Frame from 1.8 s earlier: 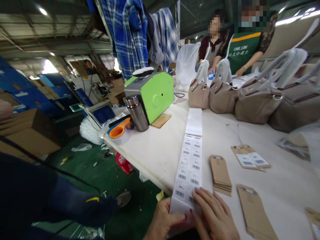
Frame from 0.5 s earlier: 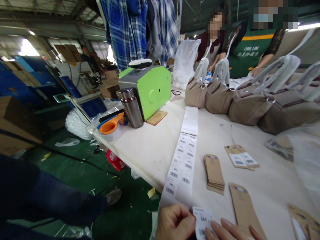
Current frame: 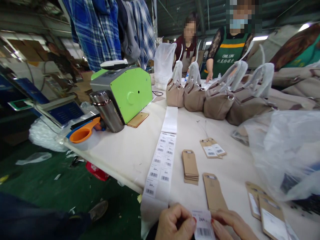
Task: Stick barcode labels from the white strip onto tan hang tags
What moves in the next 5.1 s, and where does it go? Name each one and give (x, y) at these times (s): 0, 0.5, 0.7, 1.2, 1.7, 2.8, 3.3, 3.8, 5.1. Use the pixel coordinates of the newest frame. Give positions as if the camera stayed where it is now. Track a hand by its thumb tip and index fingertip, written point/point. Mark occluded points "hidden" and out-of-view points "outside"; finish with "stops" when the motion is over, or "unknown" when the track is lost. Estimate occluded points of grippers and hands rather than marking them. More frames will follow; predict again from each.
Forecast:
white barcode label: (203, 225) (229, 201) (224, 195) (217, 193) (216, 193) (214, 194) (216, 193) (212, 193) (218, 196)
tan hang tag: (215, 197) (215, 197) (215, 197) (215, 197) (215, 197) (215, 197) (215, 197) (215, 197) (222, 193)
left hand: (194, 218)/(188, 228) (202, 206)/(208, 207) (210, 206)/(213, 207) (208, 205)/(211, 204) (206, 204)/(212, 203) (210, 205)/(213, 199) (212, 200)/(211, 201) (212, 205)/(212, 200) (209, 207)/(214, 202)

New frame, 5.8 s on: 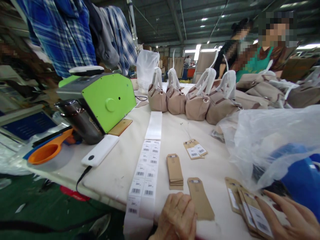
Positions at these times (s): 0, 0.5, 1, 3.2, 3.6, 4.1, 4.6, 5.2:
white barcode label: (233, 210) (257, 218) stops
white barcode label: (133, 206) (133, 206) (135, 211) (210, 204) (202, 198) (200, 199) stops
tan hang tag: (231, 206) (255, 214) stops

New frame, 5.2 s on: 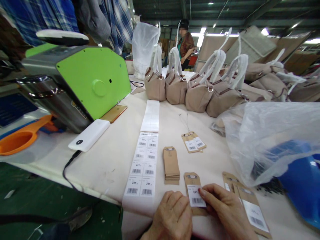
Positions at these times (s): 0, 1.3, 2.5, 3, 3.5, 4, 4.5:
left hand: (188, 212)/(192, 208) (187, 212)/(192, 208) (189, 211)/(195, 200) (190, 210)/(195, 199) (192, 212)/(195, 200) stops
right hand: (199, 189)/(200, 198) (199, 189)/(199, 198) (198, 189)/(198, 197) (200, 190)/(200, 191) (205, 210)/(196, 193) (206, 203)/(200, 198) (201, 176)/(192, 173)

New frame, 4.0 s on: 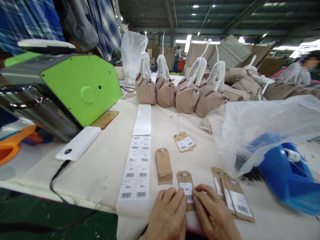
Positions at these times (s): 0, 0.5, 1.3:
right hand: (197, 197)/(192, 193) (192, 173)/(184, 171) (191, 176)/(187, 174)

